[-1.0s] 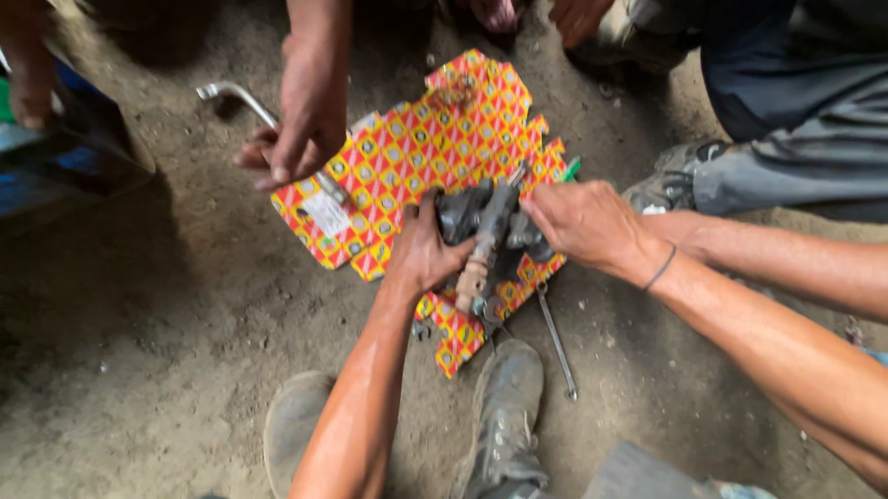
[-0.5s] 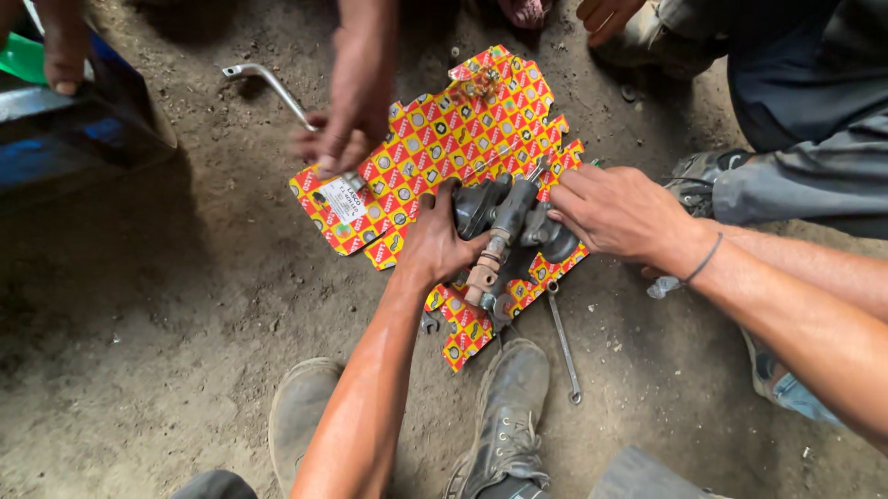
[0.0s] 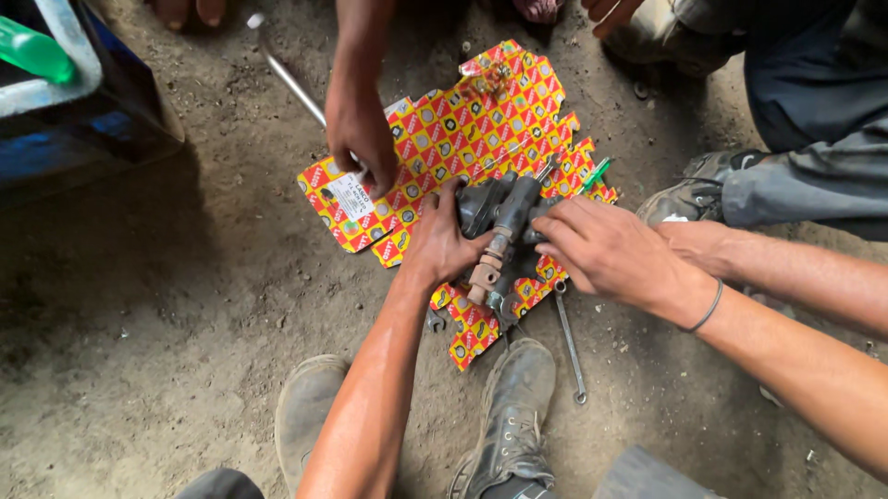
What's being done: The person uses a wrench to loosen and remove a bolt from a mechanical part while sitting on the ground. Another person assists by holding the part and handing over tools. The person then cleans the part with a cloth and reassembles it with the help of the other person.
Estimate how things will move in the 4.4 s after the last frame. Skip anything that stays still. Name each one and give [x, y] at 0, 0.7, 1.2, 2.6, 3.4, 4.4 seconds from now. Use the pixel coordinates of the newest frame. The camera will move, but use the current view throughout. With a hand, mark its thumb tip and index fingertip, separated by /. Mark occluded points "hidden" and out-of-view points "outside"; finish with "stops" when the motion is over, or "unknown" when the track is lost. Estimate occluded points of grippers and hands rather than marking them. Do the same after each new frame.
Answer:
right hand: [546, 251]/[543, 225] [544, 253]/[565, 236] [531, 247]/[556, 238] [506, 249]/[520, 236] [510, 244]/[527, 238] [510, 238]/[520, 233]

